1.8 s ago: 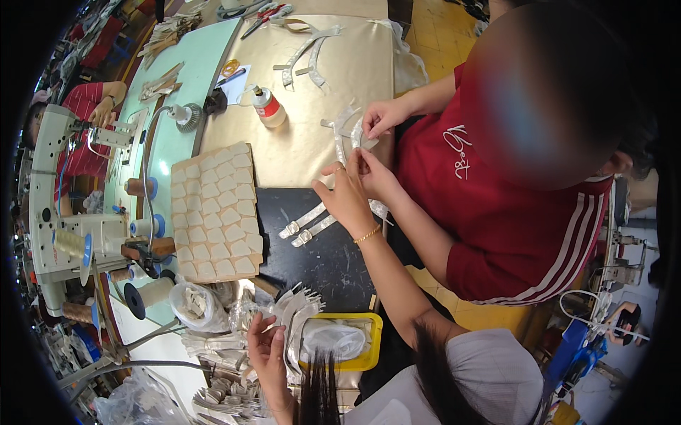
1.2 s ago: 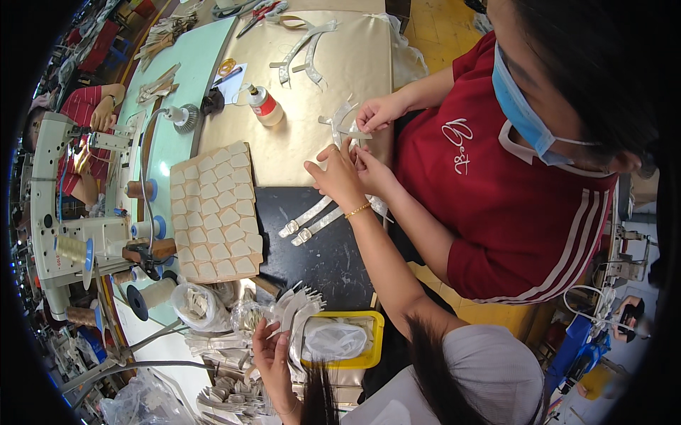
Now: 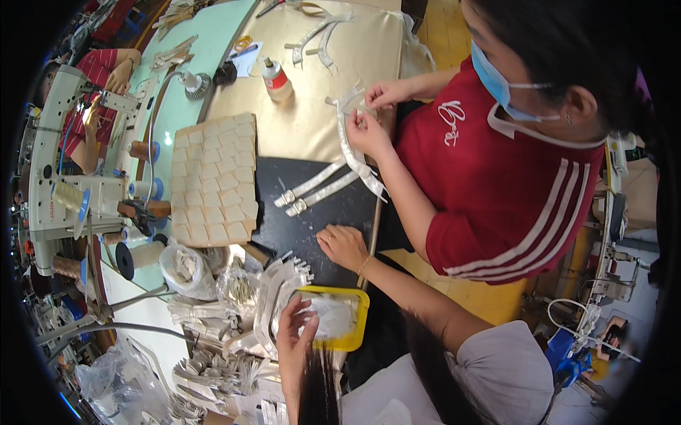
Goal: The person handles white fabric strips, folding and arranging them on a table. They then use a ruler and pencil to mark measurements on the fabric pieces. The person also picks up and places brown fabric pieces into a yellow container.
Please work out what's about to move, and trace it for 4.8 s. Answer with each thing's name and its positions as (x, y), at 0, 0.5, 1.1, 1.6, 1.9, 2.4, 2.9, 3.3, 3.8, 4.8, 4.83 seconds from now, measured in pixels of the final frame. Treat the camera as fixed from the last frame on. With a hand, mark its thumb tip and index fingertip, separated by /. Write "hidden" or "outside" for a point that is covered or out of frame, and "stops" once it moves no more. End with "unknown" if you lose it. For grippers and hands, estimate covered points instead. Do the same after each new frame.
left hand: (315, 320)/(299, 297) (340, 330)/(322, 304) (342, 327)/(325, 303) (342, 323)/(323, 298) (342, 322)/(326, 297) (347, 324)/(329, 299) (349, 324)/(332, 300) (350, 324)/(334, 301) (353, 324)/(335, 298) (342, 325)/(326, 299) (341, 325)/(325, 299)

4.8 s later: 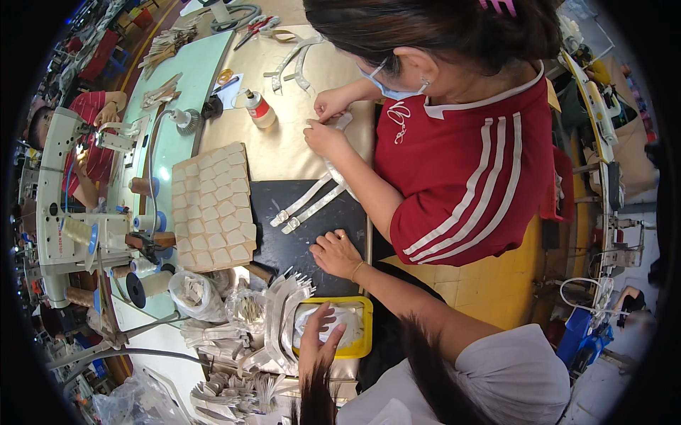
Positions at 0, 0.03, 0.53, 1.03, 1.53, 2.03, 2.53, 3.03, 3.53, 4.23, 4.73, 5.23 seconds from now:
left hand: (345, 325)/(327, 303) (345, 326)/(327, 303) (345, 323)/(327, 300) (295, 232)/(289, 221) (308, 123)/(306, 122) (313, 130)/(319, 122) (312, 129)/(319, 122) (312, 127)/(320, 121) (311, 128)/(318, 124) (309, 133)/(316, 126) (313, 128)/(313, 123) (319, 124)/(310, 123)
right hand: (316, 256)/(316, 251) (316, 255)/(315, 251) (316, 251)/(316, 247) (319, 253)/(318, 248) (322, 262)/(320, 256) (321, 265)/(318, 258) (323, 267)/(319, 259) (322, 269)/(320, 260) (325, 264)/(321, 256) (328, 272)/(323, 266) (322, 267)/(317, 260) (322, 266)/(318, 260)

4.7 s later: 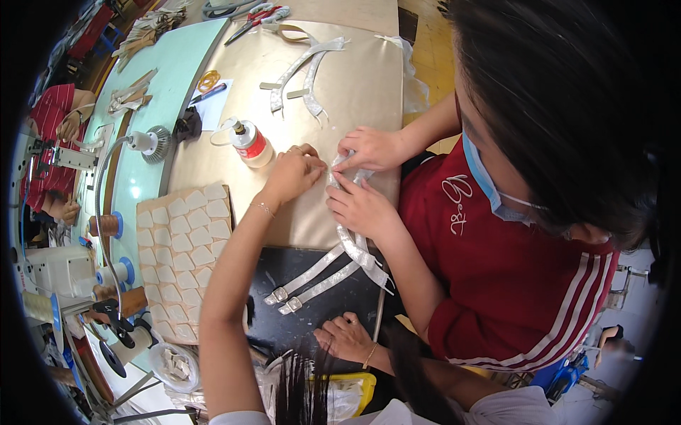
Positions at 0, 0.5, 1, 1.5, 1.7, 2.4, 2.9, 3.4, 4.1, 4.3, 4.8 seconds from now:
small grey strap tab: (326, 168) (326, 164) (320, 167) (322, 166) (322, 165) (316, 179) stops
left hand: (319, 173)/(320, 165) (326, 164)/(314, 161) (322, 173)/(318, 161) (322, 172)/(320, 160) (322, 168)/(319, 161) (296, 237)/(299, 197) outside outside outside stops
right hand: (321, 339)/(317, 333) (322, 339)/(317, 333) (322, 338)/(319, 332) (321, 337)/(317, 332) (320, 337)/(318, 331) (320, 333)/(319, 329) (318, 323)/(318, 318) (318, 317)/(317, 313) (356, 374)/(342, 357) (339, 387)/(321, 372) (357, 395)/(360, 380)

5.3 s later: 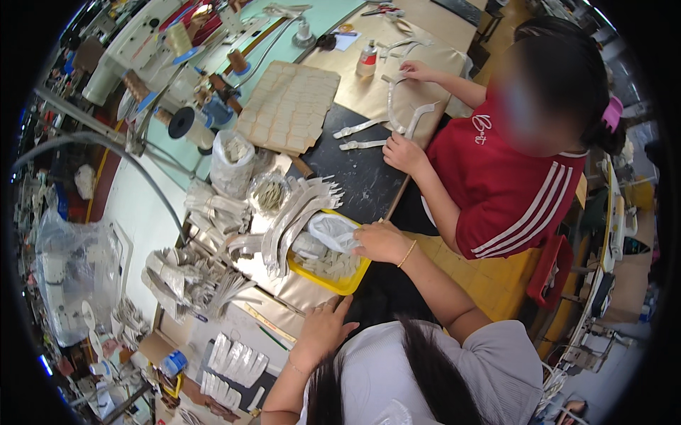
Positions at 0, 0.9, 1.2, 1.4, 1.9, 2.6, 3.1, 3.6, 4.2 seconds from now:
left hand: (357, 324)/(348, 296) (293, 246)/(278, 230) (329, 265)/(319, 242) (344, 302)/(333, 279) (389, 326)/(377, 306) (399, 332)/(385, 316) (373, 371)/(367, 372) (356, 375)/(341, 375) (340, 366)/(323, 374)
right hand: (357, 251)/(362, 240) (534, 411)/(548, 419) outside outside unknown

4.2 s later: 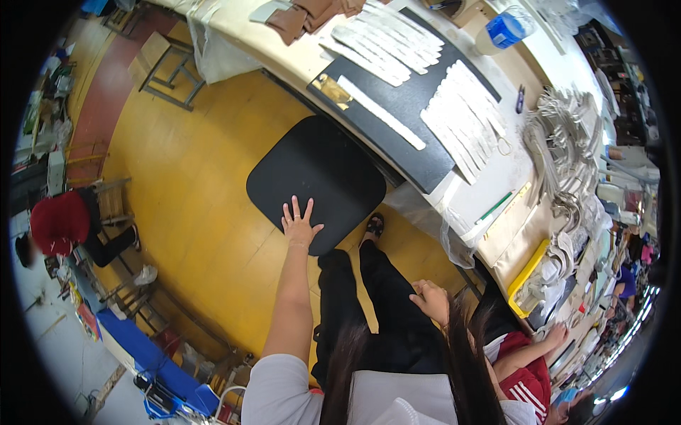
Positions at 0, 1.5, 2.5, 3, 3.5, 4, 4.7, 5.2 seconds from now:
green pencil: (494, 207) (494, 207) (494, 207) (494, 207) (494, 207) (498, 207) (490, 220) (506, 247)
silvery white fabric strip: (381, 112) (381, 112) (381, 112) (381, 112) (381, 117) (357, 92) (350, 77) (346, 76)
black padded stool: (316, 183) (343, 188) hidden hidden hidden hidden hidden hidden
left hand: (323, 225)/(308, 196) (322, 235)/(313, 217) (373, 169)/(404, 135) (387, 151)/(404, 128) (382, 140)/(395, 133) (351, 95)/(351, 93) (354, 100)/(372, 81) (357, 96)/(371, 74)
right hand: (411, 295)/(415, 284) (381, 246)/(385, 246) (382, 191)/(396, 186) (373, 221)/(377, 216) (442, 162)/(449, 165) (494, 208)/(499, 215) (499, 211)/(509, 211) (519, 225)/(524, 226)

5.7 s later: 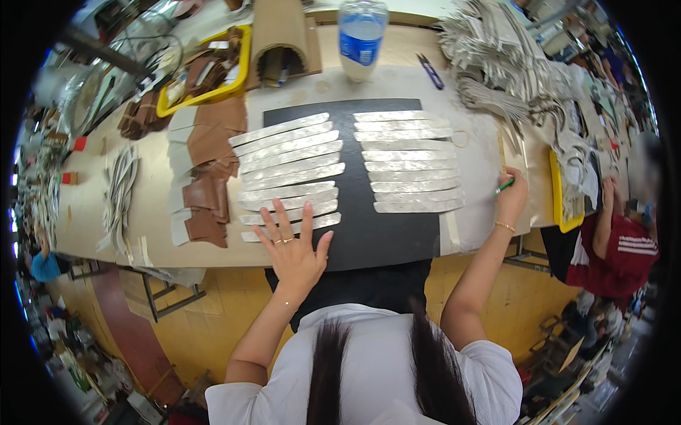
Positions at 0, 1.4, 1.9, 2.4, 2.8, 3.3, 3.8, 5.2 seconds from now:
green pencil: (505, 185) (378, 258) (376, 254) (383, 252) (369, 247) (347, 231) (335, 233) (433, 89)
gold template ruler: (502, 154) (293, 238) (293, 237) (292, 235) (295, 234) (292, 237) (284, 242) (322, 239)
left hand: (328, 233)/(308, 203) (305, 240)/(305, 226) (305, 236)/(305, 222) (308, 233)/(307, 222) (311, 232)/(310, 222) (309, 230)/(312, 223) (307, 232)/(310, 226) (332, 224)/(325, 218)
right hand: (505, 175)/(511, 169) (359, 242)/(360, 235) (358, 239)/(358, 231) (367, 230)/(359, 213) (339, 232)/(337, 222) (319, 226)/(322, 222) (312, 225)/(317, 225) (447, 73)/(443, 61)

